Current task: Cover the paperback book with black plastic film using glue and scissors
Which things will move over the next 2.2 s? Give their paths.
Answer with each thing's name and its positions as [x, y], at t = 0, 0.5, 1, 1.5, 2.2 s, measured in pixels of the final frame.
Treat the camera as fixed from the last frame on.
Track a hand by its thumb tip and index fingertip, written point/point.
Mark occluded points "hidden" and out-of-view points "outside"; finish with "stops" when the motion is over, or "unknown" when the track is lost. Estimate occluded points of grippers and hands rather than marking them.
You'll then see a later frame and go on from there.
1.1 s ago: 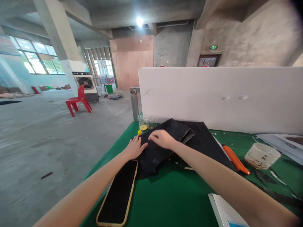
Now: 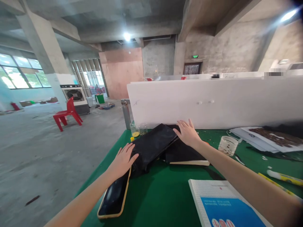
folded black plastic film: [151, 144] [157, 147] [157, 147] [161, 145] [159, 140]
left hand: [137, 155]/[135, 146] [156, 175]/[157, 168] [178, 144]/[176, 136] [181, 145]/[180, 142] [170, 132]/[169, 127]
right hand: [175, 129]/[176, 124] [205, 165]/[201, 158] [201, 173]/[195, 164] stops

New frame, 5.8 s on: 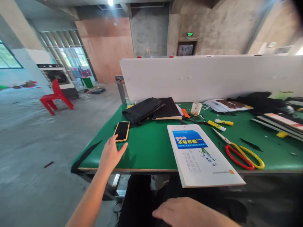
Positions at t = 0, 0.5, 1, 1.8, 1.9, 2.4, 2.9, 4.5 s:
smartphone in yellow case: [122, 131] [122, 128] [149, 115] [154, 117] [153, 117] [153, 117] [153, 117] [135, 130]
left hand: [126, 144]/[119, 135] [126, 134]/[115, 126] [156, 125]/[141, 112] [152, 118]/[149, 114] [152, 119]/[148, 114] [150, 119]/[147, 114] [151, 119]/[148, 114] [132, 130]/[131, 128]
right hand: outside/[149, 218] [141, 129]/[139, 129] [155, 111]/[149, 112] [158, 111]/[153, 113] [157, 112]/[153, 112] [156, 116]/[153, 112] [157, 116]/[153, 112] [162, 114]/[159, 112]

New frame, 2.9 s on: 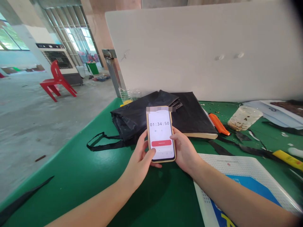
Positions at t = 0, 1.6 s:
smartphone in yellow case: [160, 135] [110, 183]
left hand: [156, 146]/[150, 129] [98, 188]/[106, 168]
right hand: [170, 138]/[163, 125] [199, 164]/[180, 141]

